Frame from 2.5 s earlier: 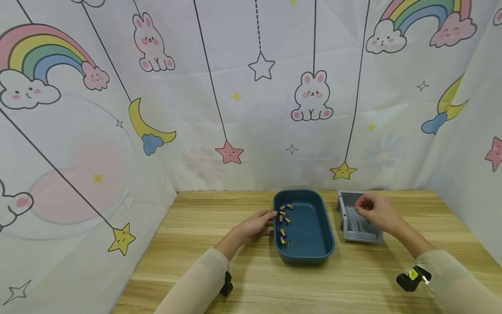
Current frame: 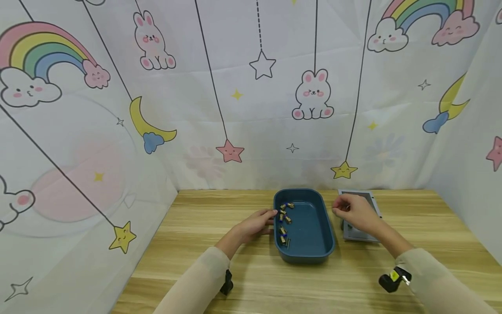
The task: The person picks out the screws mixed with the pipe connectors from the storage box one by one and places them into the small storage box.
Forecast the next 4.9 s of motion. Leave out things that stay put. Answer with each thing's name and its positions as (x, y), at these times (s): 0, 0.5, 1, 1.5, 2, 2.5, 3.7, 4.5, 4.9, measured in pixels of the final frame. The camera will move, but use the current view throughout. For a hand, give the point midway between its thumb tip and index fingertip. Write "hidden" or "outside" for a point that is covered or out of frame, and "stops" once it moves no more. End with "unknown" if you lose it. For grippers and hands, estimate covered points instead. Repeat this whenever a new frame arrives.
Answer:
right hand: (328, 209) (321, 210) (313, 211) (307, 212) (302, 215) (297, 217) (288, 221) (284, 226) (282, 228)

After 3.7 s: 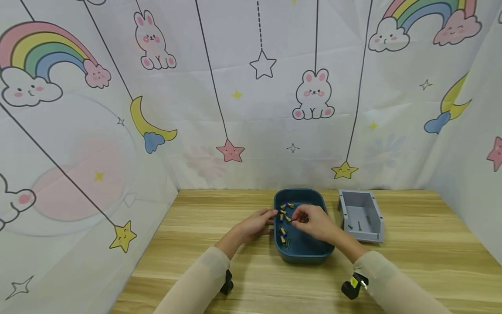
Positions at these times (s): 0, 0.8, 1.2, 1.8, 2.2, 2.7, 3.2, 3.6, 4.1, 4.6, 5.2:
right hand: (288, 221) (284, 226) (283, 229) (283, 234) (285, 236) (284, 238) (284, 240) stops

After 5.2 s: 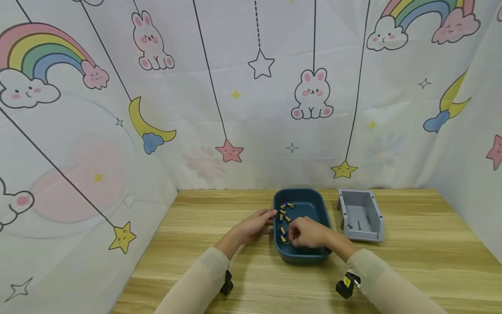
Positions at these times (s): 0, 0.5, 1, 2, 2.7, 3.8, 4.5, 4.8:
long thin metal screw: (288, 242) (291, 237) (296, 231) (304, 226) (309, 221) (315, 216) (322, 213) (325, 211)
right hand: (288, 240) (291, 235) (295, 230) (303, 225) (308, 221) (315, 216) (321, 213) (324, 211)

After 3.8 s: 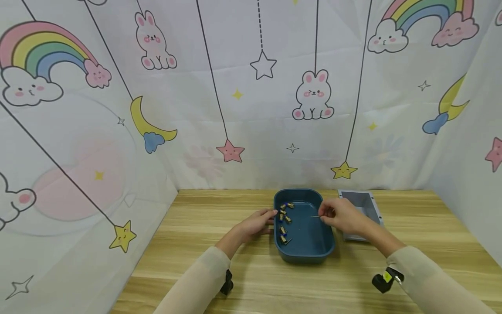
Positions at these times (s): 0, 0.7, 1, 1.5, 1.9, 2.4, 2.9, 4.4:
long thin metal screw: (315, 216) (322, 213) (325, 211) (329, 210) (332, 208) (337, 207) (339, 205) (352, 202)
right hand: (315, 216) (321, 213) (324, 212) (328, 210) (331, 208) (336, 208) (337, 206) (348, 203)

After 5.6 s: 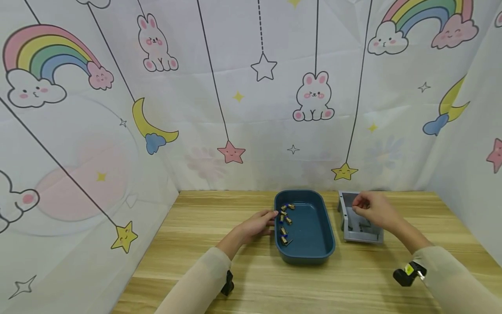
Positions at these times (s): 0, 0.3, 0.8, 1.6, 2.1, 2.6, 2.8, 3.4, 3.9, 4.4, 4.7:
right hand: (346, 207) (342, 206) (332, 207) (321, 211) (314, 211) (310, 212) (308, 213) (302, 214) (297, 218) (291, 219) (288, 220)

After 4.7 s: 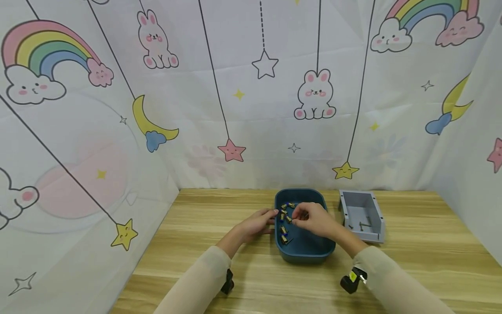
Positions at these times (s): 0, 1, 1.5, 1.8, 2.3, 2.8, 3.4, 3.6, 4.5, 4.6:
right hand: (288, 219) (282, 232) (284, 235) stops

